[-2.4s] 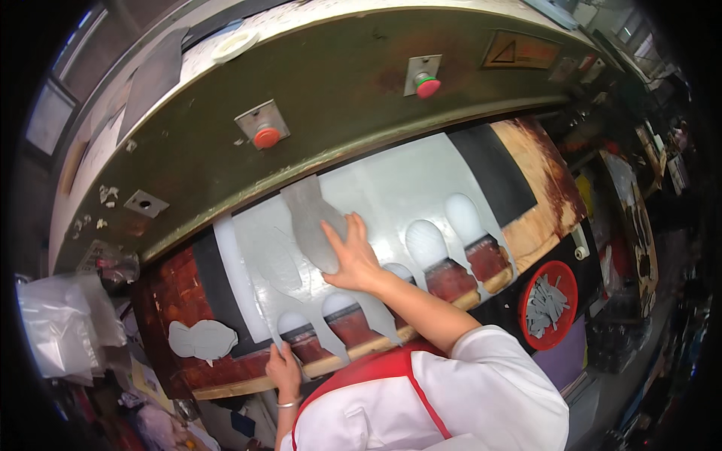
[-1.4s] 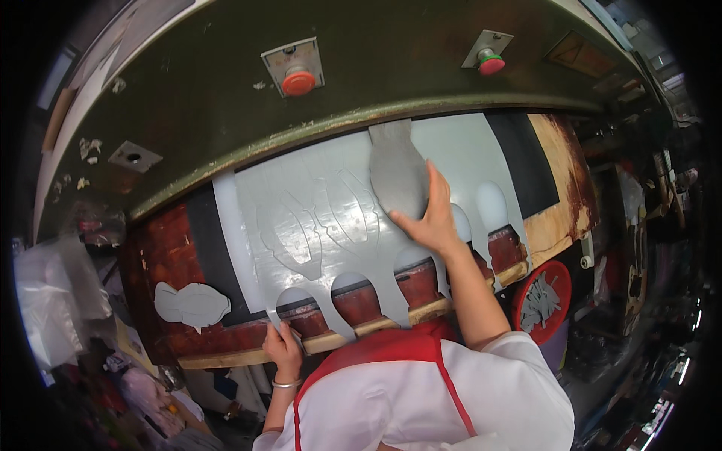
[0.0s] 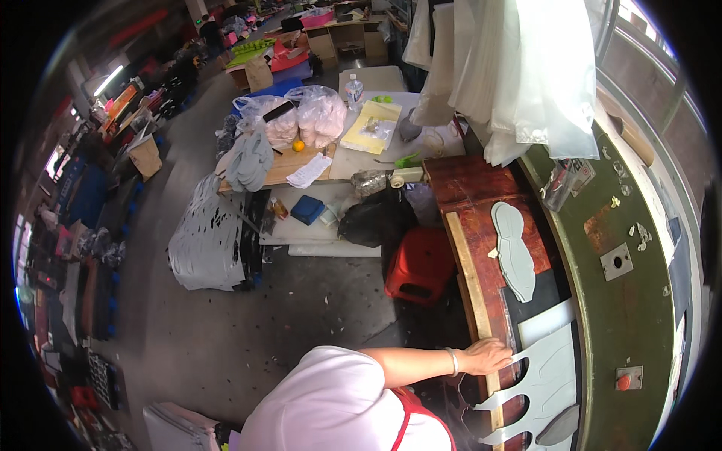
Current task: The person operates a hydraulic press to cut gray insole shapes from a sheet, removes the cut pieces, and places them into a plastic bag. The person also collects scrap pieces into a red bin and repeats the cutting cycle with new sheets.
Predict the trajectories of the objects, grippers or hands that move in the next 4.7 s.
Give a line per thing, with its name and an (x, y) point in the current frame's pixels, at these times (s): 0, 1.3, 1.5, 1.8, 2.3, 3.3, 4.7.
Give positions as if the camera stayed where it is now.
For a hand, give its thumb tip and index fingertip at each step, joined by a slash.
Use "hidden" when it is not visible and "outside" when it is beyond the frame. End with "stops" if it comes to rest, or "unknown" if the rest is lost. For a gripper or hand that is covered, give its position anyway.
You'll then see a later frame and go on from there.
insole-shaped cutting die: (560, 426) outside outside outside stops
gray sheet with cutouts: (547, 389) (485, 407) (477, 404) (472, 410) (460, 405) (460, 405) (422, 404)
gray cut insole piece: hidden (505, 428) (490, 432) (575, 355) hidden hidden hidden
gray cut insole piece: (490, 379) (490, 379) (490, 379) (490, 379) (490, 379) (448, 352) hidden
left hand: (507, 361)/(500, 357) outside outside (590, 368)/(592, 359) (408, 403)/(446, 412) (389, 349)/(417, 371) (425, 295)/(443, 292)
right hand: outside outside outside (435, 450)/(444, 450) (462, 437)/(442, 432) (412, 388)/(405, 388) (352, 347)/(375, 353)

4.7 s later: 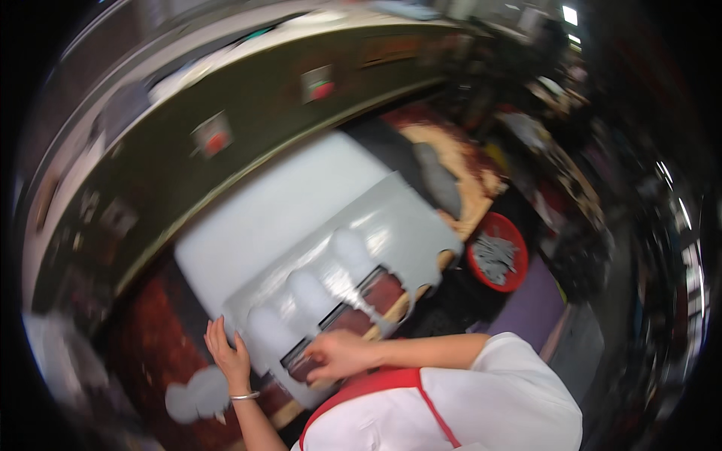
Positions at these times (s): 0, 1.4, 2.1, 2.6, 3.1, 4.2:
gray sheet with cutouts: (338, 276) (532, 303) (547, 326) (343, 244) (330, 273) (323, 265)
left hand: (233, 337)/(221, 320) (433, 329)/(443, 309) (453, 391)/(471, 373) (257, 350)/(262, 336) (272, 337)/(244, 329) (242, 396)/(218, 386)
right hand: (317, 379)/(311, 354) (535, 367)/(518, 349) (640, 306)/(650, 277) (498, 108)/(497, 88) (442, 234)/(449, 222) (434, 189)/(434, 179)

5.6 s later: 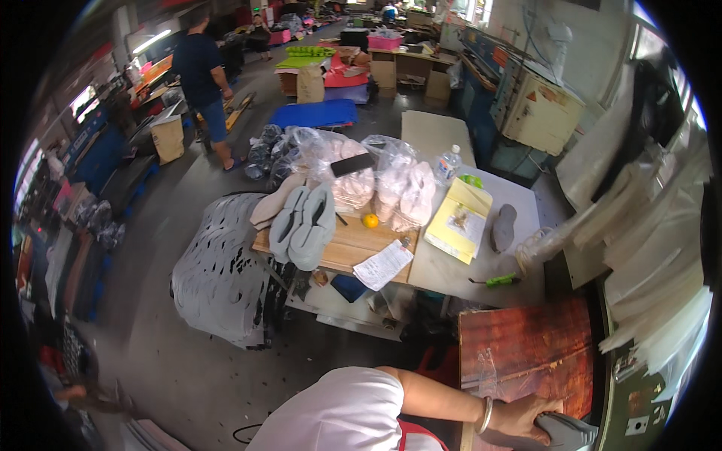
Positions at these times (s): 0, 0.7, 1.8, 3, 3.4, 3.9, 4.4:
small stack of gray cut pieces: (566, 432) (542, 420) outside outside (327, 410) (289, 227) (291, 151)
left hand: (542, 444)/(553, 418) (527, 426)/(536, 410) outside outside/(368, 449) (332, 405)/(336, 393) (311, 260)/(310, 218) (284, 132)/(291, 138)
right hand: (524, 442)/(527, 442) (527, 427)/(529, 429) outside outside (301, 426)/(345, 389) (284, 276)/(315, 236) (364, 197)/(364, 193)

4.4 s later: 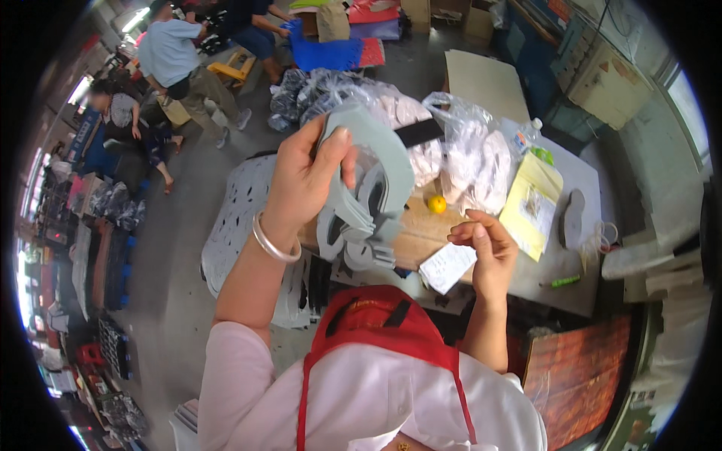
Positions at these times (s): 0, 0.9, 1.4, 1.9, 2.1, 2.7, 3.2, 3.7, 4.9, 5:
small stack of gray cut pieces: (364, 175) (322, 210) (324, 208) (340, 218) hidden hidden hidden hidden hidden hidden
left hand: (346, 136)/(356, 140) (261, 181)/(276, 184) (281, 250)/(278, 237) (332, 264)/(320, 241) (334, 263)/(318, 239) (341, 232)/(325, 217) (338, 227)/(327, 220) (330, 223)/(335, 217) (324, 217)/(329, 215) (321, 219)/(330, 219)
right hand: (467, 229)/(462, 215) (381, 247)/(379, 233) (367, 167)/(367, 162) (352, 170)/(353, 160) (374, 167)/(380, 156) (386, 227)/(406, 203) (393, 223)/(402, 212) (391, 221)/(388, 211) (382, 218)/(393, 207) (380, 218)/(405, 209)

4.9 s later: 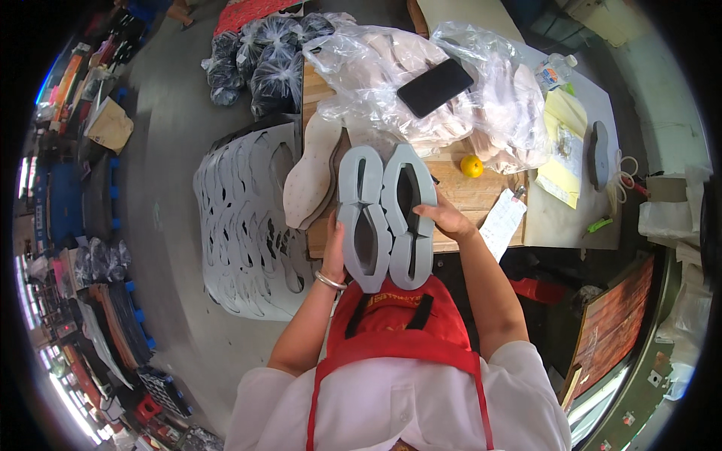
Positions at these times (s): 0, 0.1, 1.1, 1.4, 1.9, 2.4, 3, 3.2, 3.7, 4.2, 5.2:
clear plastic bag: hidden hidden (668, 214) (660, 212) (591, 274) (416, 339) (311, 382) (320, 371) (310, 353) (320, 358) (331, 368)
left hand: (339, 222)/(339, 209) (334, 222)/(341, 211) (652, 224)/(654, 215) (627, 215)/(626, 215) (525, 330)/(517, 322) (367, 373)/(360, 357) (282, 398)/(297, 399) (303, 380)/(310, 372) (287, 366)/(290, 364) (314, 356)/(315, 352) (323, 360)/(326, 360)
right hand: (415, 205)/(416, 178) (409, 201)/(428, 174) (585, 321)/(588, 321) (587, 321)/(588, 321) (596, 267)/(594, 233) (413, 351)/(403, 341) (330, 362)/(323, 356) (325, 373)/(315, 371) (318, 351)/(304, 342) (309, 348)/(311, 340) (329, 371)/(327, 351)

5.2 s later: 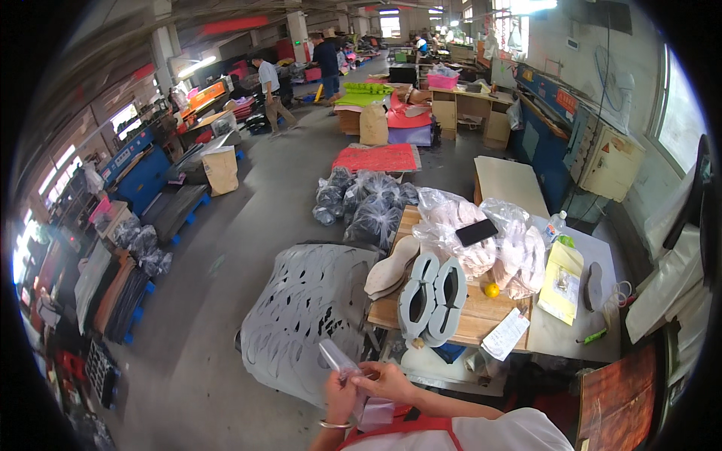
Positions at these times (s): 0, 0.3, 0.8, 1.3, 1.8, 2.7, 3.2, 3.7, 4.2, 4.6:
clear plastic bag: (355, 383) (353, 375) (329, 389) (375, 362) (382, 340) (452, 245) (427, 288) (426, 329) stops
left hand: (354, 371)/(354, 376) (367, 383)/(353, 387) (273, 389)/(271, 391) (310, 394)/(310, 391) (312, 363)/(306, 366) (355, 285)/(355, 277) (366, 308)/(373, 302) (375, 330)/(377, 333) (373, 319)/(378, 317) (380, 310)/(383, 308)
right hand: (356, 379)/(359, 370) (365, 369)/(362, 373) (374, 388)/(386, 382) (436, 321)/(435, 308) (459, 310)/(461, 311) (531, 243)/(541, 229) (498, 308)/(484, 302) (471, 338)/(468, 334) (483, 319)/(469, 313) (477, 302)/(473, 299)

